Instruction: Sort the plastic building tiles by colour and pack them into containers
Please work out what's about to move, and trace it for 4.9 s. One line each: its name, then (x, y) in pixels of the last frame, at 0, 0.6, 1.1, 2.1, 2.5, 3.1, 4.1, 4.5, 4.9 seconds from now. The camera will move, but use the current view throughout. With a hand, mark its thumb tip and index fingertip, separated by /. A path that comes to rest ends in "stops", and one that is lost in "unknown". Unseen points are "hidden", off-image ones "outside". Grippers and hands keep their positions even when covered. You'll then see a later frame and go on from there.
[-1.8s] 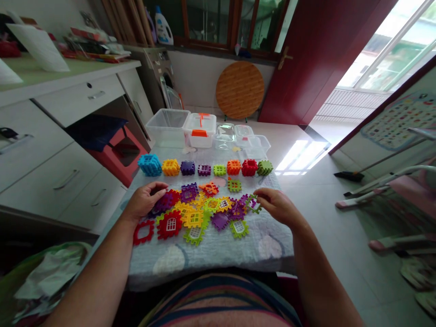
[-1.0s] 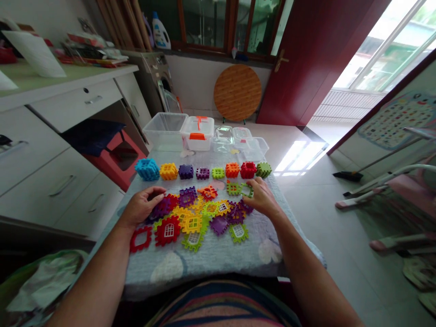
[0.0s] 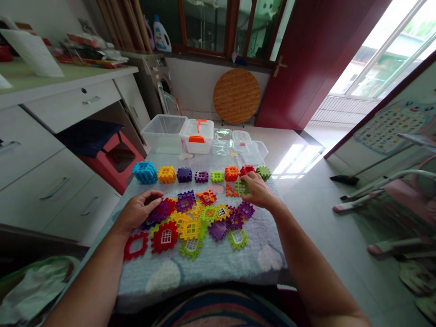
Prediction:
green square tile: (242, 186) (262, 169) stops
green square tile: (242, 189) (262, 172) hidden hidden hidden hidden hidden hidden hidden
purple lattice tile: (235, 218) (235, 218) (235, 218) (235, 218) (230, 208) (239, 201) (251, 204) stops
right hand: (243, 194)/(239, 182) (266, 175)/(261, 166) (253, 198)/(247, 189) (237, 210)/(238, 200) (230, 213)/(231, 209) (241, 206)/(241, 191) (252, 212)/(248, 197) (252, 211)/(247, 195) (249, 211)/(247, 199)

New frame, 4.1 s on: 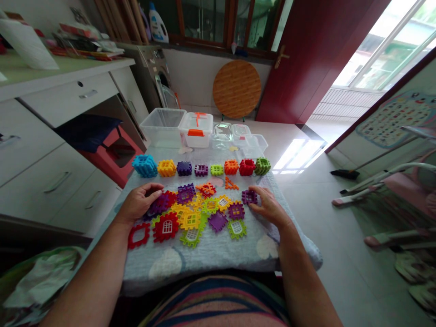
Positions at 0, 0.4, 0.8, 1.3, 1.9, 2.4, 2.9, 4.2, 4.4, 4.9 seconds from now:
purple lattice tile: (249, 198) (248, 197) (248, 198) (228, 181) (200, 169) hidden hidden hidden hidden hidden
purple lattice tile: (249, 196) (248, 196) (248, 196) (227, 179) (200, 167) stops
purple lattice tile: (236, 212) (236, 212) (236, 212) (236, 212) (236, 212) (236, 212) (235, 210) (248, 195) stops
yellow tile with white window: (223, 203) (223, 203) (223, 203) (223, 203) (223, 203) (223, 203) (223, 203) (222, 199) (224, 193) (226, 199)
right hand: (251, 204)/(247, 189) (251, 203)/(246, 187) (248, 204)/(245, 192) (227, 188)/(225, 176) (199, 173)/(201, 164) (216, 178)/(215, 169) (238, 204)/(233, 200) (226, 206)/(222, 198) (231, 196)/(226, 195) (237, 188)/(235, 186)

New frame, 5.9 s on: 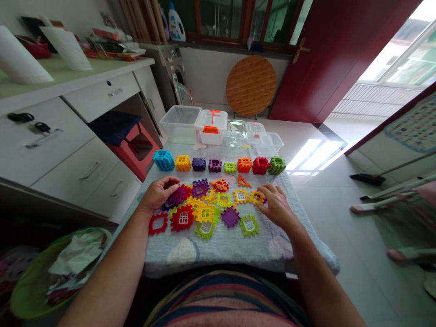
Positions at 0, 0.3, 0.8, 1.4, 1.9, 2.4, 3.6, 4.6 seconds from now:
yellow tile with white window: (240, 196) (240, 196) (240, 196) (240, 196) (245, 197) (200, 153) hidden hidden
yellow lattice tile: (257, 197) (257, 195) (240, 194) (240, 194) (244, 194) (200, 151) (183, 159) (183, 159)
purple window tile: (200, 188) (200, 188) (200, 188) (200, 188) (200, 188) (200, 188) (200, 188) (208, 194)
left hand: (181, 185)/(180, 183) (181, 186)/(180, 183) (182, 185)/(180, 183) (227, 197)/(229, 185) (245, 202)/(242, 192) (204, 160)/(201, 150) (197, 183)/(203, 177) (206, 198)/(207, 186)
right hand: (258, 202)/(255, 192) (257, 202)/(252, 189) (243, 203)/(236, 188) (254, 183)/(252, 174) (268, 181)/(264, 180) (266, 182)/(262, 182) (267, 181)/(263, 180) (264, 183)/(261, 183)

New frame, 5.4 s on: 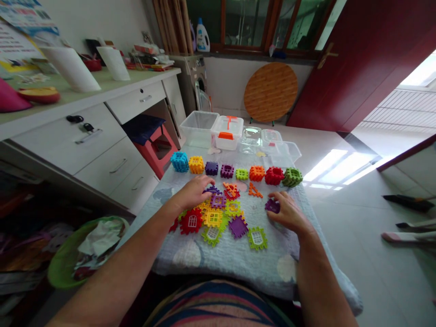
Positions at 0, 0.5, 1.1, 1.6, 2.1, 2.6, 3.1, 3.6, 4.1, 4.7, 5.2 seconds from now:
purple lattice tile: (272, 206) (247, 206) (243, 193) (220, 198) (221, 198) (222, 197) (220, 189) (230, 168) stops
purple window tile: (218, 201) (222, 202) (221, 201) (220, 201) (221, 200) (222, 200) (220, 192) (230, 171) (229, 171) hidden hidden
left hand: (210, 193)/(215, 185) (227, 206)/(233, 199) (244, 205)/(248, 190) (219, 209)/(224, 194) (220, 207)/(221, 197) (222, 209)/(221, 198) (220, 198)/(223, 187) (228, 175)/(232, 166) (227, 177)/(231, 165) (218, 175)/(223, 158) (184, 207)/(193, 191)
right hand: (270, 211)/(267, 199) (258, 202)/(253, 195) (266, 194)/(262, 192) stops

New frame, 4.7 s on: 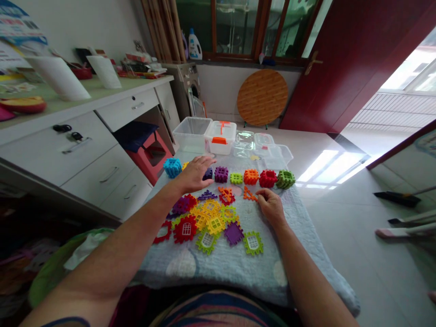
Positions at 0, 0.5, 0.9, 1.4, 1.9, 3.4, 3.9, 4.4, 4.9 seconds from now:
solid purple tile: (181, 205) (180, 205) (187, 198) (198, 201) (209, 203) stops
solid purple tile: (234, 233) (234, 233) (234, 233) (234, 233) (239, 229) (229, 204) (232, 208) (206, 188) (211, 201)
left hand: (212, 180)/(216, 163) (178, 214)/(187, 198) (190, 207)/(189, 191) (229, 237)/(234, 215) (235, 234)/(239, 232) (228, 212)/(233, 196) (230, 217)/(234, 206) (206, 196)/(211, 184) (208, 210)/(217, 196)

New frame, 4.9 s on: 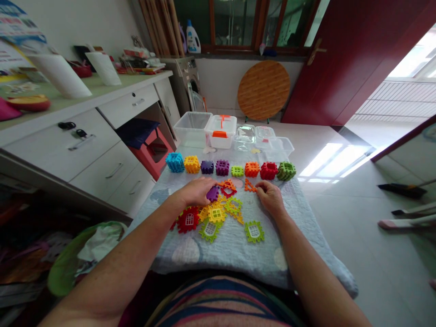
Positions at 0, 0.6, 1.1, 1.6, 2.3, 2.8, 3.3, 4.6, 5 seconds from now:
solid purple tile: (213, 195) (213, 185) (224, 163) (225, 164) (225, 163) hidden hidden hidden hidden
solid purple tile: (213, 193) (213, 183) (224, 162) (225, 162) (225, 162) (221, 162) stops
red tile with white window: (189, 219) (189, 219) (189, 219) (189, 219) (189, 219) (189, 219) (189, 219) (207, 201) (218, 194)
solid red tile: (192, 194) (192, 194) (192, 194) (192, 194) (192, 194) (192, 194) (196, 195) hidden (218, 197)
left hand: (210, 202)/(218, 188) (212, 191)/(218, 179) (219, 169)/(225, 161) (222, 171)/(227, 161) (222, 170)/(230, 155) (180, 192)/(185, 185) (190, 200)/(197, 194) (206, 209)/(210, 194) (215, 200)/(219, 196)

